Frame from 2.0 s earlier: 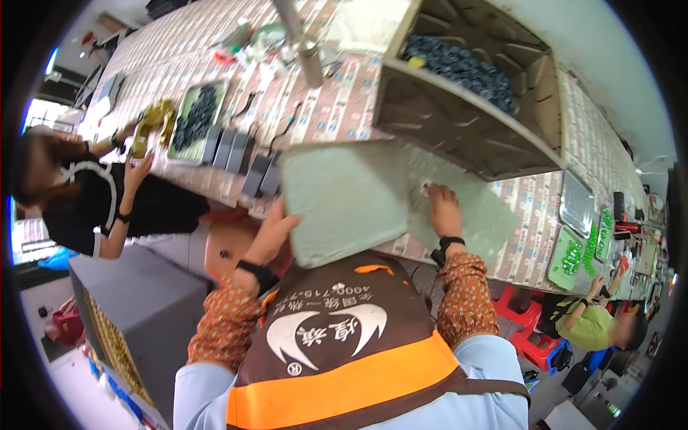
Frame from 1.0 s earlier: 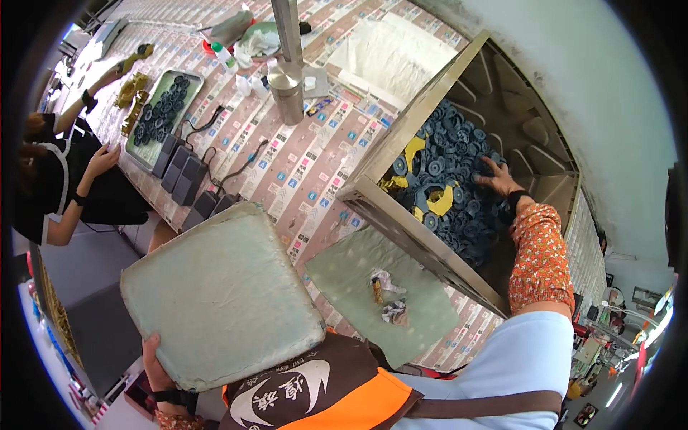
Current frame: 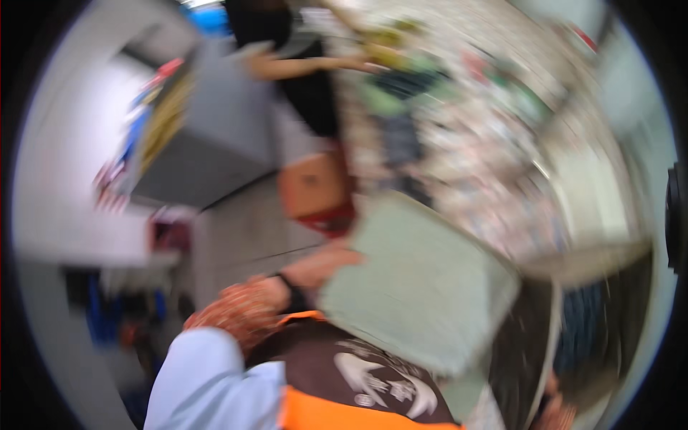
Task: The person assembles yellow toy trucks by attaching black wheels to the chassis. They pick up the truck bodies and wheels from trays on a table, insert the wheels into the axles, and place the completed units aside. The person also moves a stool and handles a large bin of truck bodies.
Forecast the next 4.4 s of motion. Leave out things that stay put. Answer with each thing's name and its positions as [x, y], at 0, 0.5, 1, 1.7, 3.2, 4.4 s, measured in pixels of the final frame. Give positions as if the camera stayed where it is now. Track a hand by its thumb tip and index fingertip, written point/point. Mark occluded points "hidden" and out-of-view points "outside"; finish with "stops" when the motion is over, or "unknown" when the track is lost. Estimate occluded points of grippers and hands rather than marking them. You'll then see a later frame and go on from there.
pale green tray: [419, 282] [418, 284] [423, 299] [422, 289] stops
handful of black wheels: hidden hidden [477, 327] [427, 295] [435, 295] [435, 295]
yellow and grey toy truck: [551, 324] [551, 324] [551, 324] [551, 324] [609, 311] [464, 193]
yellow and grey toy truck: [565, 283] [565, 283] [565, 283] [565, 283] [589, 297] [502, 203]
left hand: [361, 260]/[374, 260] [354, 263]/[369, 263] [366, 247]/[381, 240] [376, 255]/[384, 246] [354, 260]/[362, 253] [451, 229]/[466, 222]
right hand: [522, 355]/[538, 331] [536, 362]/[544, 344] [461, 350]/[477, 320] [566, 317]/[569, 316] [608, 317]/[607, 303] [514, 326]/[525, 313]

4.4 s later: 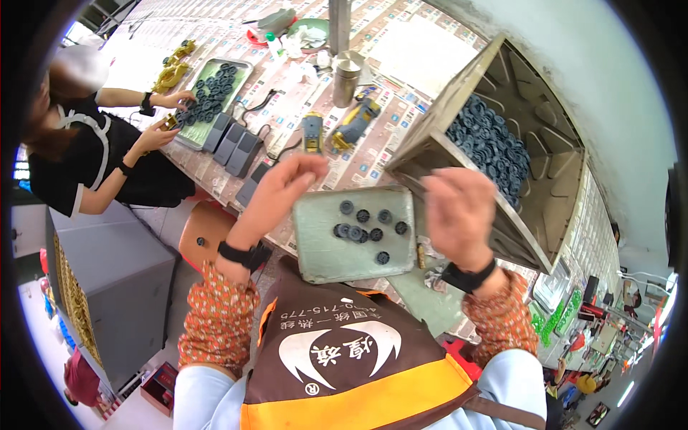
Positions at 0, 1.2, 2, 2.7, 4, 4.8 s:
olive-brown bin of wheels: [492, 150] [489, 184] [491, 184] [502, 186] [497, 190] [499, 191]
handful of black wheels: hidden hidden [454, 213] [373, 268] hidden hidden
left hand: [314, 178]/[323, 161] [377, 214]/[393, 169] [381, 214]/[398, 172] [405, 187]/[419, 148] [362, 231]/[384, 194] [367, 225]/[386, 183]
right hand: [436, 197]/[432, 180] [494, 224]/[504, 197] [441, 215]/[457, 197] [365, 281]/[372, 259] [449, 189]/[478, 162] [434, 214]/[435, 200]

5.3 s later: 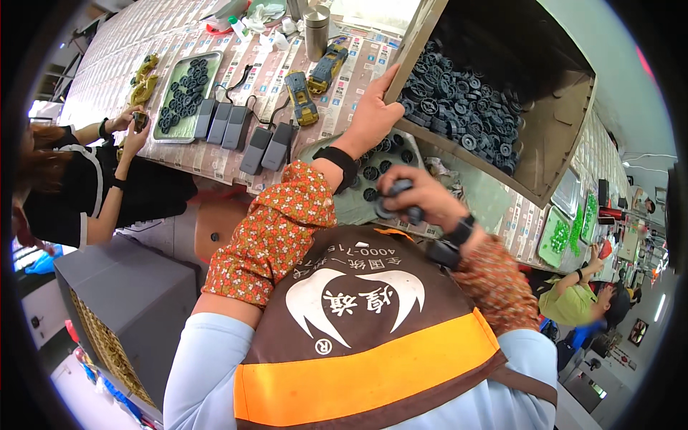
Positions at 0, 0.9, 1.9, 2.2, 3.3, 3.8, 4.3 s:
olive-brown bin of wheels: [495, 91] [488, 91] [485, 93] [484, 81] [472, 71] [471, 81] [471, 81]
handful of black wheels: hidden hidden [434, 111] [453, 87] [380, 191] hidden hidden
left hand: [399, 106]/[401, 68] [387, 126]/[392, 84] [389, 124]/[392, 80] [396, 107]/[397, 67] [421, 42]/[412, 30] [375, 161]/[381, 162] [386, 193]/[370, 163]
right hand: [387, 207]/[388, 190] [462, 90]/[466, 71] [430, 126]/[422, 108] [450, 107]/[441, 87] [368, 173]/[364, 147] [372, 113]/[365, 115] [340, 126]/[340, 127]

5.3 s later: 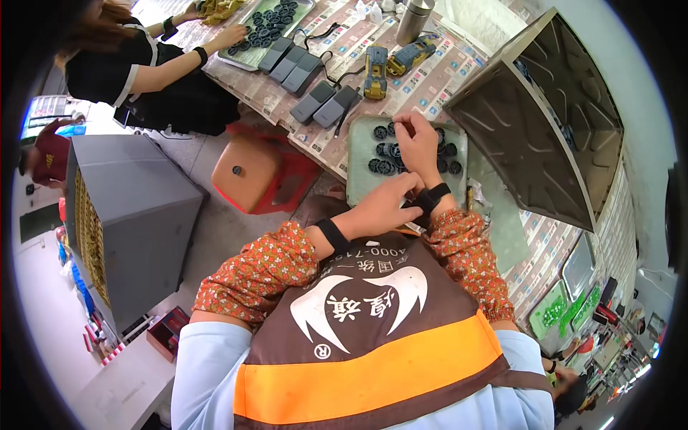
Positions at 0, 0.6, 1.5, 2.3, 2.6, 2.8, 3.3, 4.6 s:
left hand: [419, 210]/[420, 191] [433, 223]/[436, 199] [463, 252]/[473, 246] [456, 239]/[462, 235] [455, 243]/[456, 239] [448, 250]/[448, 246] [343, 179]/[338, 172] [207, 208]/[209, 201]
right hand: [403, 120]/[401, 118] [440, 128]/[431, 122] [485, 105]/[477, 101] [439, 128]/[438, 125] [466, 130]/[463, 126] [463, 142]/[461, 138] [463, 198]/[466, 195] [403, 170]/[404, 167]

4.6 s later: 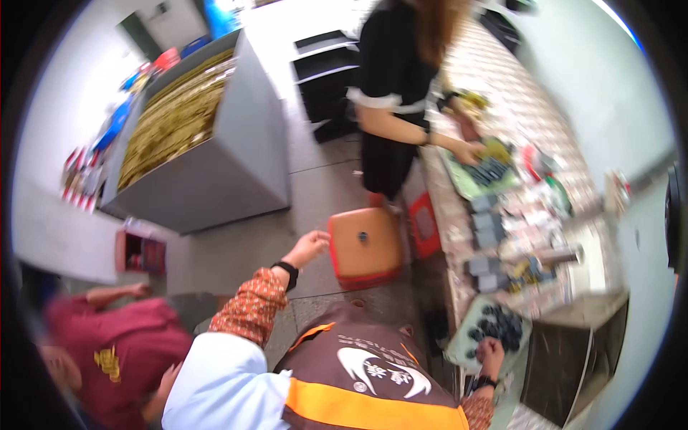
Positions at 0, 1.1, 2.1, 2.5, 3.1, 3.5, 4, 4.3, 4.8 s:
yellow toy truck body: hidden hidden hidden hidden [172, 124] [186, 108] [335, 204] [360, 224] [349, 201]
yellow toy truck body: hidden hidden hidden hidden hidden [203, 117] [360, 175] [387, 215] [370, 213]
left hand: [326, 244]/[329, 239] [171, 161]/[172, 157] [216, 149]/[213, 135] [207, 156]/[207, 144] [171, 120]/[171, 113] [184, 123]/[185, 105] [312, 212]/[328, 202] [332, 231]/[354, 230] [325, 223]/[343, 229]
right hand: [485, 343]/[485, 341] [437, 300]/[436, 295] [349, 311]/[353, 310] [342, 300]/[347, 300] [343, 297]/[347, 298] [387, 298]/[391, 298] [369, 263]/[372, 257] [362, 232]/[373, 219] [348, 218]/[356, 203]

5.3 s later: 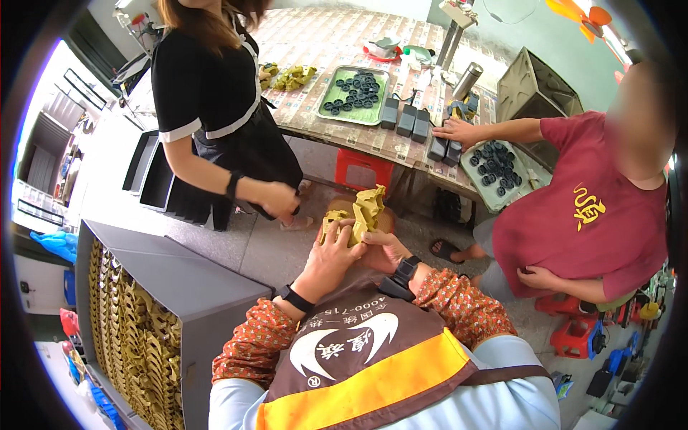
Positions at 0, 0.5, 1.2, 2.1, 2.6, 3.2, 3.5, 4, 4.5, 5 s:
yellow and grey toy truck: [457, 113] [457, 113] [457, 113] [457, 113] [457, 113] [457, 113] [457, 113] [457, 113] [457, 121] [472, 122]
yellow toy truck body: [335, 225] [346, 216] [386, 113] [418, 96] [426, 96] [422, 101] stops
yellow toy truck body: [367, 213] [382, 206] [401, 110] [462, 118] [464, 128] [431, 134] [406, 145] [396, 189] [376, 243] [410, 189]
left hand: [349, 257]/[363, 244] [358, 253]/[375, 235] [389, 141]/[404, 124] [425, 107]/[413, 87] [428, 105]/[426, 94] [418, 117]/[409, 118] [386, 133]/[379, 137] [390, 181]/[383, 177] [364, 236]/[364, 234] [399, 180]/[402, 182]
right hand: [364, 233]/[345, 222] [380, 227]/[356, 214] [402, 119]/[386, 119] [468, 120]/[458, 123] [472, 132]/[454, 134] [435, 137]/[422, 150] [438, 136]/[420, 146] [428, 187]/[416, 197] [455, 124]/[466, 121] [482, 122]/[474, 124]

